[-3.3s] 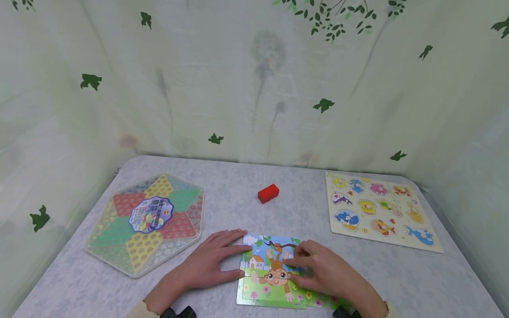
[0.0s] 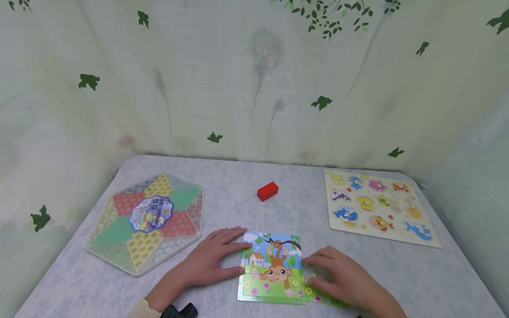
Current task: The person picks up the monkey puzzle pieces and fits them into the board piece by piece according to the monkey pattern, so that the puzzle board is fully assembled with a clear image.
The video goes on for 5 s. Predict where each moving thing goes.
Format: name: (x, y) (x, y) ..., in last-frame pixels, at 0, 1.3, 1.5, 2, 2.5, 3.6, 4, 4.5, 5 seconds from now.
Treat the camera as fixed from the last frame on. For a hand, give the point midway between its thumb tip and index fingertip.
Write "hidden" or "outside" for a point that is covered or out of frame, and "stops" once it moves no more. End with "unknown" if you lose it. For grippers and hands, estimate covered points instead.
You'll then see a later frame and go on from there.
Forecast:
green corner puzzle piece with flowers: (314, 294) (315, 290) (315, 290) (314, 285) (313, 280) (305, 270) (297, 266) (287, 267) (276, 272)
right hand: (295, 273) (300, 289) (301, 288) (300, 284) (298, 278) (291, 270) (285, 265) (275, 266) (264, 271)

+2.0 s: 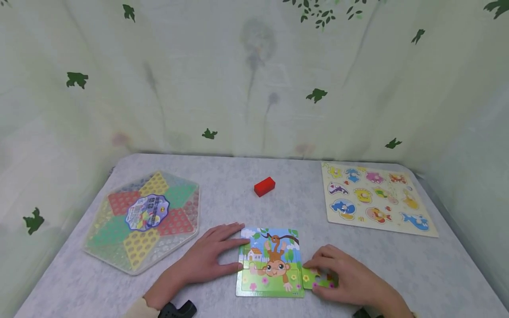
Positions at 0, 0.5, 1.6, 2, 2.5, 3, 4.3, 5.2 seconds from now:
green corner puzzle piece with flowers: (313, 279) (311, 274) (303, 265) (295, 261) (284, 262) (274, 267) (255, 281) (252, 281)
right hand: (298, 278) (296, 273) (289, 265) (282, 261) (273, 261) (261, 267) (242, 279) (238, 280)

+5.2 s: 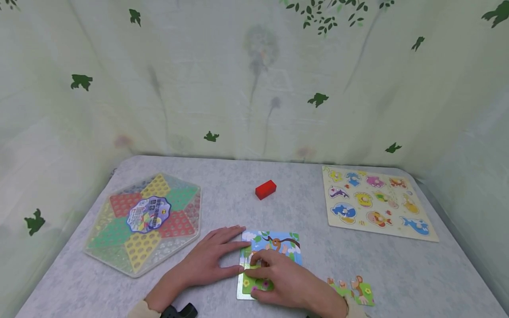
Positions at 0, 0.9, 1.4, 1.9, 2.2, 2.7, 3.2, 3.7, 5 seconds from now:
right hand: (239, 282) (240, 282) (240, 283) (241, 283) (247, 285) (268, 286) (281, 280) (292, 276) (311, 277)

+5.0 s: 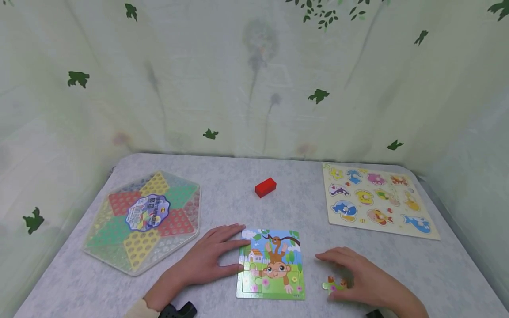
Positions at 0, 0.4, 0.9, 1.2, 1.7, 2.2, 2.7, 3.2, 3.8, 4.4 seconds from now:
green tabbed puzzle piece with pink flower: (337, 288) (337, 288) (337, 288) (338, 285) (333, 279) (331, 278) (330, 278) (327, 276) (322, 272) (318, 271)
right hand: (311, 276) (314, 281) (319, 283) (324, 282) (318, 280) (315, 278) (314, 277) (312, 275) (308, 272) (304, 272)

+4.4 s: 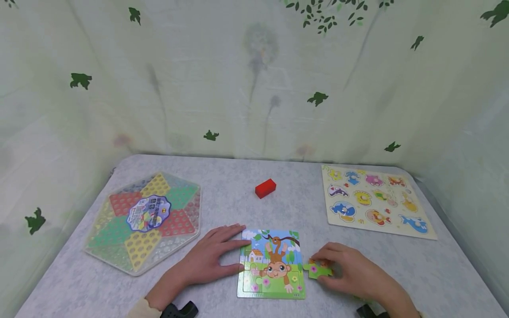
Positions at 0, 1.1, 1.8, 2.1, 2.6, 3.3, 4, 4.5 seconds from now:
green tabbed puzzle piece with pink flower: (318, 269) (302, 264) (287, 268) (281, 272) (275, 281) stops
right hand: (304, 271) (289, 266) (276, 269) (270, 272) (263, 282) (260, 285) stops

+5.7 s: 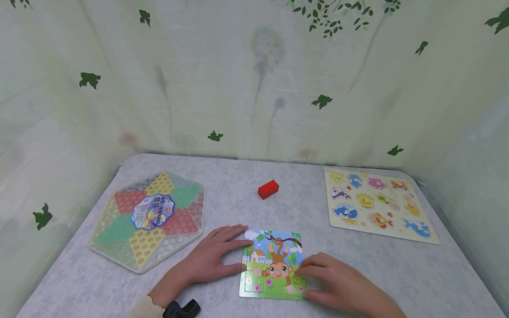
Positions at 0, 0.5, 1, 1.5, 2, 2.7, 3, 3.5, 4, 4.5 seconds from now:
green corner puzzle piece with monkey arm: (365, 289) (365, 289) (365, 289) (365, 289) (364, 291) (363, 290) (363, 289) (360, 286) (356, 282) (345, 277)
right hand: (291, 286) (310, 289) (330, 289) (345, 293) (351, 291) (351, 290) (350, 289) (345, 285) (342, 284) (331, 279)

